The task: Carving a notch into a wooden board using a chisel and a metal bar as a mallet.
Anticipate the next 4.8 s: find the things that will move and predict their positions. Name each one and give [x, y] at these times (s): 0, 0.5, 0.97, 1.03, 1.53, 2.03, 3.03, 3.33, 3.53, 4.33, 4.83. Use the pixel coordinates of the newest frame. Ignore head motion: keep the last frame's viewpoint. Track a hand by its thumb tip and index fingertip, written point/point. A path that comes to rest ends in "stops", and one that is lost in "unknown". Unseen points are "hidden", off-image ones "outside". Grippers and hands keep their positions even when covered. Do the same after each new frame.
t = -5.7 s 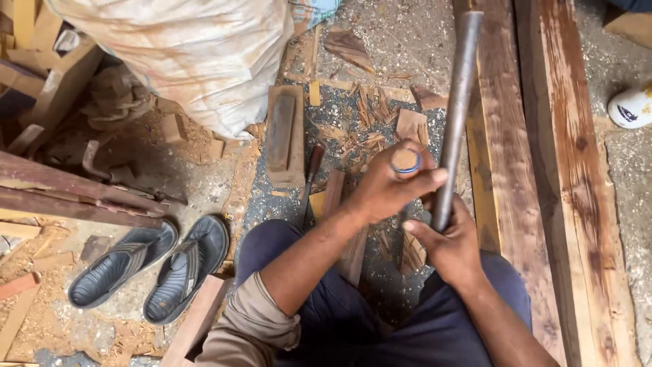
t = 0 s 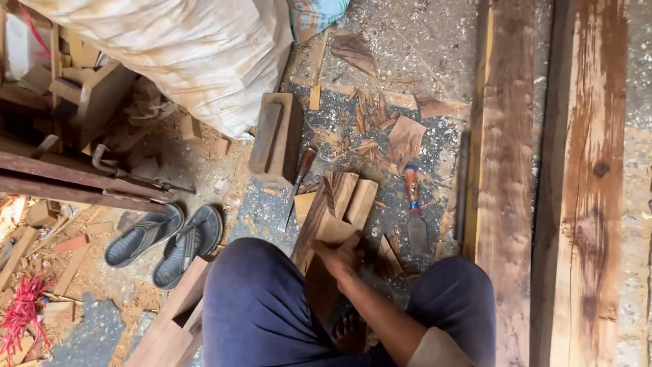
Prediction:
dark metal bar: [461, 189] [461, 189] [461, 189] [461, 189] [488, 194] [519, 193] [510, 202] [510, 202] [499, 188] [496, 142] [523, 205]
wide chisel with blue-ringed wooden handle: [415, 211] [415, 211] [415, 211] [415, 211] [415, 211] [415, 211] [461, 187] [376, 147] [333, 116] [299, 153] [298, 188]
notched wooden board: [328, 232] [343, 233] [343, 236] [365, 242] stops
right hand: [312, 246]/[342, 239] [336, 243]/[349, 241] [348, 253]/[359, 248] [375, 239]/[380, 241] [480, 227]/[508, 228] [533, 230]/[548, 238] [464, 209]/[494, 201] [443, 165]/[439, 165] [484, 205]/[515, 209] [495, 164]/[495, 166] [593, 268]/[582, 309]

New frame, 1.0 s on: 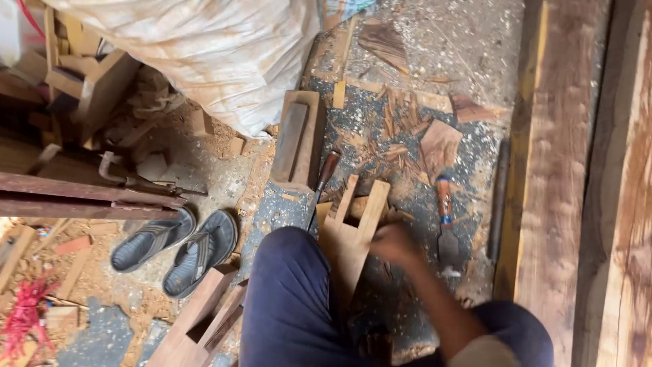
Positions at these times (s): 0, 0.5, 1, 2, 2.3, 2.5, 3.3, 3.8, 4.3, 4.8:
dark metal bar: [498, 200] [497, 198] [525, 197] [528, 211] [528, 211] [506, 191] [515, 147] [548, 219] [606, 342] [582, 322]
wide chisel with blue-ringed wooden handle: [446, 224] [446, 224] [446, 224] [479, 195] [409, 157] [359, 118] [326, 168] [324, 209] [322, 211] [334, 207]
left hand: [231, 317]/[233, 318] [378, 120]/[385, 114] [395, 134]/[401, 133] [438, 172]/[435, 161] [431, 129]/[426, 139] [408, 135]/[396, 135] [419, 200]/[421, 172] [420, 205]/[419, 192] [425, 206]/[424, 192] [425, 207]/[425, 194]
right hand: [375, 240]/[379, 241] [480, 228]/[508, 230] [531, 232]/[545, 240] [468, 212]/[500, 204] [455, 168]/[451, 168] [488, 207]/[519, 212] [508, 168]/[508, 171] [633, 294]/[616, 336] [565, 315]/[568, 342] [539, 302]/[547, 333]

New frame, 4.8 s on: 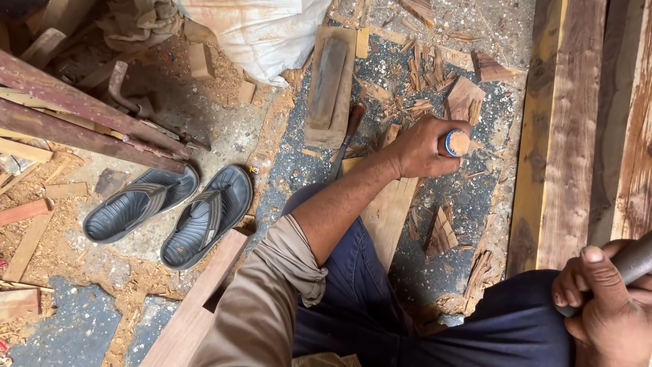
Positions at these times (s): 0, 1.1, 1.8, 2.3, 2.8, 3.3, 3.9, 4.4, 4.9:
dark metal bar: [634, 261] [614, 269] outside outside outside [615, 95] [545, 94] [533, 127] [617, 135]
wide chisel with blue-ringed wooden handle: [450, 146] [445, 143] [405, 140] [385, 126] [372, 130] [366, 122] [370, 137] [417, 119] [436, 128]
left hand: [457, 162]/[457, 149] [454, 161]/[461, 144] [435, 158]/[430, 148] [429, 149]/[428, 133] [430, 146]/[422, 130] [412, 141]/[410, 131] [419, 152]/[417, 145] [456, 125]/[446, 122] [466, 147]/[456, 132]
right hand: [588, 247]/[594, 275] [580, 249]/[579, 283] [628, 169]/outside [559, 153]/[594, 146] [519, 176]/[527, 160] [509, 185]/[508, 173] [499, 195]/[495, 174] [510, 218]/[517, 201] [546, 201]/[556, 216]

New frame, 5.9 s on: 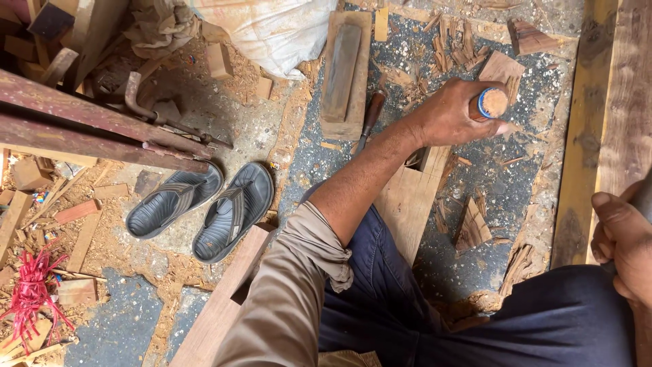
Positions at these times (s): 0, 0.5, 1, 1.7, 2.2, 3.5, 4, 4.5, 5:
dark metal bar: [644, 202] outside outside [528, 124] outside outside outside outside [527, 100]
wide chisel with blue-ringed wooden handle: [484, 107] [482, 111] [457, 114] [432, 117] [422, 117] [505, 98] [494, 115] [483, 101] [465, 110]
left hand: [507, 130]/[500, 111] [501, 131]/[498, 115] [486, 130]/[483, 121] [465, 128]/[459, 112] [449, 125]/[452, 108] [545, 131]/[518, 115] [519, 138]/[512, 109] [509, 123]/[504, 104] [487, 120]/[490, 100]
right hand: [604, 202]/[609, 229] [590, 205]/[591, 210] outside [584, 171]/[583, 160] [608, 151]/[637, 131] [614, 184]/[632, 181] [614, 175]/[634, 185] [632, 200]/[638, 225] [578, 207]/[576, 188]

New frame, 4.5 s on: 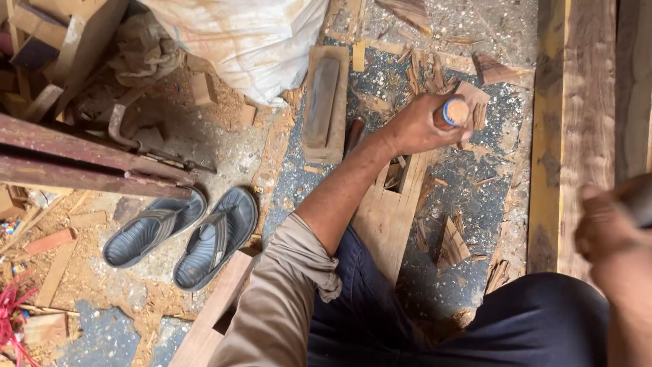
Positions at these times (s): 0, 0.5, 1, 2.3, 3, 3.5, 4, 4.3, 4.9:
dark metal bar: [636, 199] [481, 115] [472, 150] [558, 57] outside [529, 43] [497, 52] [506, 65] [493, 29]
wide chisel with blue-ringed wooden handle: [448, 116] [433, 125] hidden [412, 136] [416, 133] [419, 131] [410, 128] [408, 123] [402, 116]
left hand: [472, 137]/[467, 119] [453, 134]/[456, 116] [432, 130]/[423, 132] [432, 133]/[415, 128] [400, 121]/[396, 109] [446, 134]/[438, 126] [442, 127]/[438, 119] [439, 130]/[429, 122] [420, 127]/[417, 114]
right hand: [586, 207]/[592, 230] [535, 215]/[532, 197] [530, 224]/[522, 199] [577, 213]/[589, 203] [632, 221]/outside [596, 197]/[583, 175] [559, 176]/[554, 161] [561, 185]/[547, 165] [538, 180]/[524, 169]

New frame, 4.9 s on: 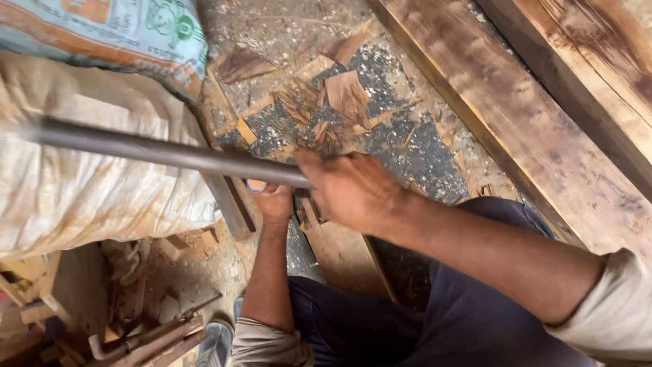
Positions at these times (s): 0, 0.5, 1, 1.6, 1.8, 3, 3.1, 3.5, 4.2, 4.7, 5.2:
dark metal bar: [178, 155] [231, 128] [180, 159] [242, 197] [152, 206] [181, 164] [175, 171] [175, 167] [163, 189] [204, 191] [179, 128]
wide chisel with blue-ringed wooden handle: [265, 186] [259, 217] [266, 203] [264, 210] [264, 210] [264, 208] [258, 206] [252, 202] hidden hidden [256, 206]
left hand: [286, 178]/[274, 174] [268, 200]/[262, 201] [288, 190]/[276, 185] [294, 187]/[287, 190] [297, 191]/[286, 193] [271, 197]/[259, 197] [273, 192]/[264, 190] [279, 182]/[266, 177] [291, 183]/[285, 184] [290, 189]/[287, 189] [270, 194]/[257, 193]
right hand: [333, 179]/[323, 177] [344, 187]/[326, 159] [330, 205]/[320, 181] [348, 196]/[332, 186] [328, 196]/[315, 193] [337, 203]/[330, 183] [334, 208]/[328, 184] [332, 207]/[326, 185] [326, 192]/[319, 185] [325, 187]/[317, 181] [339, 187]/[332, 175]

